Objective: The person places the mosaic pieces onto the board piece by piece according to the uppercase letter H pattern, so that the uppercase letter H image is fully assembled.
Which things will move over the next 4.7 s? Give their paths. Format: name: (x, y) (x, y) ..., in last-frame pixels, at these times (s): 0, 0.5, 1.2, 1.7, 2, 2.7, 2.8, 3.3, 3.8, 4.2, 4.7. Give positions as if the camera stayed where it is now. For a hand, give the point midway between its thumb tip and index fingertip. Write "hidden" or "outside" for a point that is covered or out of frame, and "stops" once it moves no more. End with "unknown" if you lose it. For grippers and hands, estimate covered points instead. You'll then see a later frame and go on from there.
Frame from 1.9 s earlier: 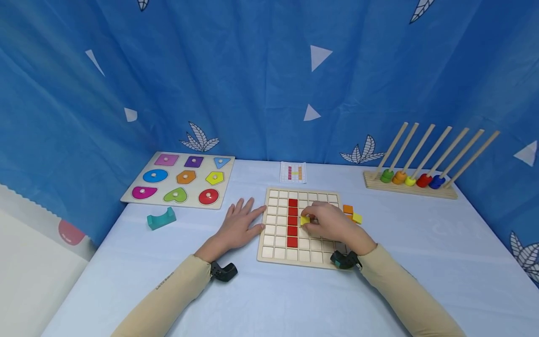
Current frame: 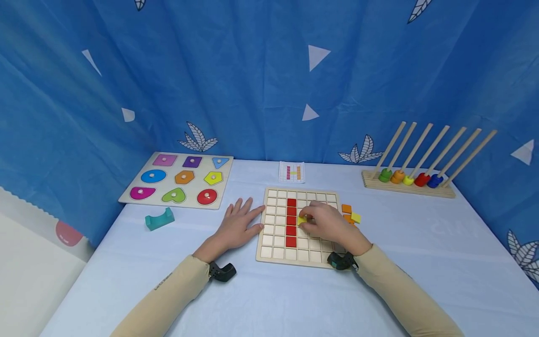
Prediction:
right hand: (300, 225) (300, 224) (300, 224) (314, 219) (333, 216) (354, 216) (355, 217) (355, 220) stops

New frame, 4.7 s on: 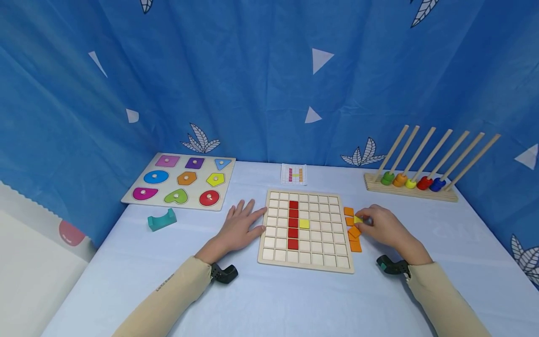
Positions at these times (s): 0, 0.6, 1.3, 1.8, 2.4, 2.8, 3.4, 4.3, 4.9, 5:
yellow square tile: (358, 220) (359, 220) (359, 219) (360, 218) (357, 218) (342, 218) (323, 218) (317, 221) stops
right hand: (357, 224) (357, 225) (357, 223) (357, 223) (355, 223) (340, 222) (320, 222) (314, 225) stops

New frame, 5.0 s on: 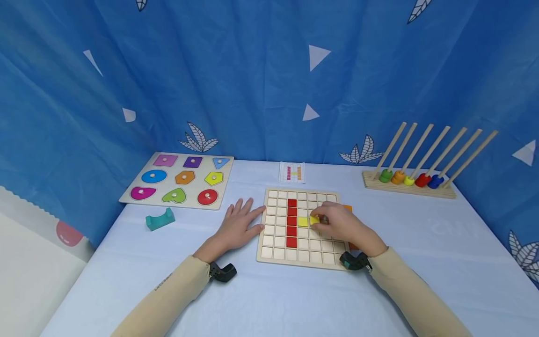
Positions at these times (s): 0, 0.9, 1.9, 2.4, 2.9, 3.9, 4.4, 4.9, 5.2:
right hand: (311, 225) (311, 226) (311, 226) (311, 226) (312, 226) (322, 217) (334, 210) (344, 207) (345, 208)

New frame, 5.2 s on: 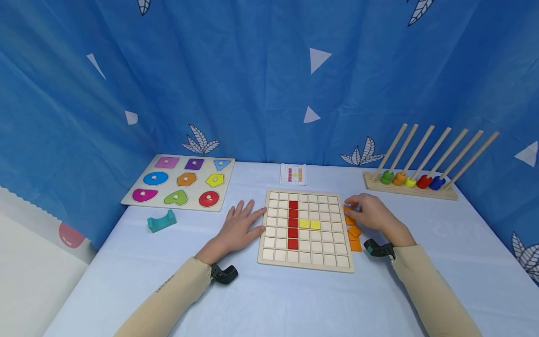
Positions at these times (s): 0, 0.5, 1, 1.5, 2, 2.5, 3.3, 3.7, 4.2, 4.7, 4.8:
orange square tile: (348, 209) (349, 208) (349, 208) (349, 208) (349, 208) (349, 207) (340, 204) (329, 203) (326, 204) stops
right hand: (346, 210) (348, 210) (349, 211) (349, 211) (349, 211) (349, 210) (338, 208) (328, 206) (324, 206) stops

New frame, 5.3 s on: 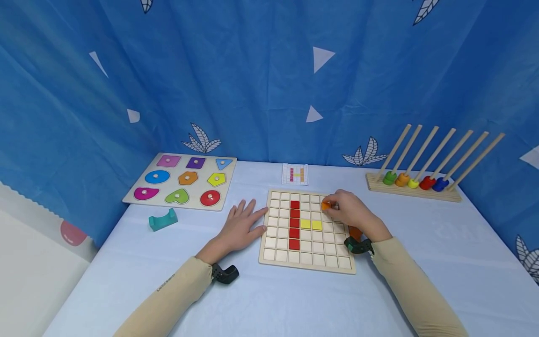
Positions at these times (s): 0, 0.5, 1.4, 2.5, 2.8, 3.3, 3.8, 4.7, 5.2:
right hand: (325, 208) (325, 209) (325, 209) (329, 209) (338, 213) (349, 223) (354, 231) (357, 236) (356, 236)

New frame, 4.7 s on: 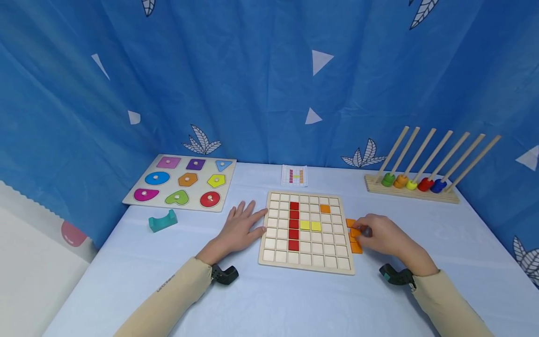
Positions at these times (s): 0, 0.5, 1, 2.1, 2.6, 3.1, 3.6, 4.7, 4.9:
orange square tile: (355, 232) (355, 232) (355, 232) (355, 232) (355, 231) (354, 231) (346, 227) (326, 217) (325, 217)
right hand: (356, 237) (355, 237) (354, 238) (353, 236) (353, 235) (352, 234) (344, 229) (325, 219) (324, 218)

